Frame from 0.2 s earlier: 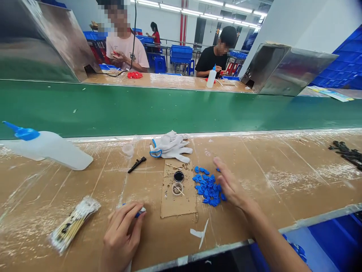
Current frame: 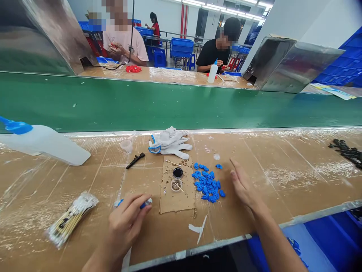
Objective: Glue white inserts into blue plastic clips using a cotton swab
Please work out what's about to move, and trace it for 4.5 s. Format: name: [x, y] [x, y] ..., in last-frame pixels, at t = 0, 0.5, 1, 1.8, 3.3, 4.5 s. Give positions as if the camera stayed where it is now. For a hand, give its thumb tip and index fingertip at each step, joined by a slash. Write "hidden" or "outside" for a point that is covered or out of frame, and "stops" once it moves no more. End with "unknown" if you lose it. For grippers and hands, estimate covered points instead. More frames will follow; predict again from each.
wooden cotton swab: [179, 187] [179, 187] [175, 181] [183, 177] [174, 176] [180, 186]
blue clip with white insert: [147, 202] [141, 167] [144, 169] [156, 171] [167, 181] [164, 180]
left hand: [146, 204]/[151, 197] [143, 160]/[147, 158] [148, 166]/[151, 169] [159, 173]/[162, 166] [173, 186]/[166, 181] [168, 186]/[163, 178]
right hand: [228, 173]/[226, 159] [190, 191]/[185, 182] [177, 180]/[179, 184] [190, 171]/[193, 177] [180, 170]/[183, 177] [199, 164]/[196, 162]

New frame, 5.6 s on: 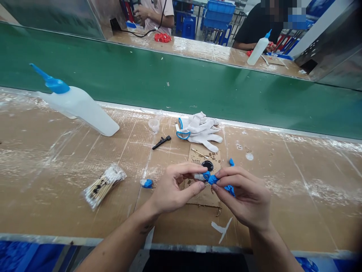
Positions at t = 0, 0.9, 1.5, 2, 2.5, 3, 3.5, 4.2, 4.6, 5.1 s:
wooden cotton swab: [209, 182] [209, 182] [209, 182] [209, 182] [204, 179] [213, 176] [213, 175] [208, 183] stops
blue clip with white insert: [204, 177] [232, 233] hidden hidden hidden hidden hidden hidden hidden hidden
blue clip with white insert: [147, 184] [147, 184] [148, 183] [189, 163] [188, 162] [189, 167] [198, 176] [193, 171] stops
small blue plastic piece: [213, 180] [245, 245] hidden hidden hidden hidden hidden hidden hidden hidden
left hand: [205, 184]/[211, 173] [238, 249]/[234, 240] [147, 185]/[154, 179] [191, 168]/[195, 161] [190, 169]/[191, 160] [191, 172]/[192, 162] [200, 181]/[202, 173] [196, 177]/[196, 168] stops
right hand: [215, 184]/[217, 189] [244, 258]/[236, 226] unknown

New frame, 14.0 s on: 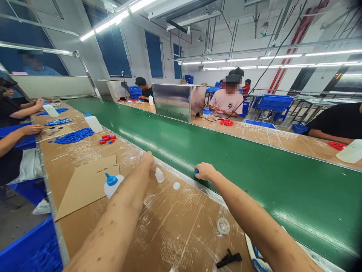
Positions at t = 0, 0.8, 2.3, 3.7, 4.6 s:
bunch of blue clips with white inserts: [197, 172] [196, 216] outside stops
left hand: [161, 146]/[157, 143] outside outside outside outside
right hand: [196, 175]/[197, 171] [200, 229]/[197, 221] outside unknown

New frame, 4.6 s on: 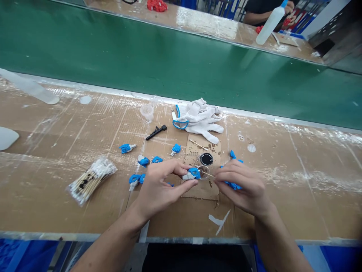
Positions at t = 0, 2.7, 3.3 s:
wooden cotton swab: [208, 175] [204, 176] [200, 168]
blue clip with white insert: [176, 149] [176, 150] [169, 144]
left hand: [195, 180]/[185, 180] [178, 155]/[177, 150] [175, 150]/[171, 137]
right hand: [218, 179]/[213, 183] [271, 215]/[277, 209] [209, 172]/[203, 178]

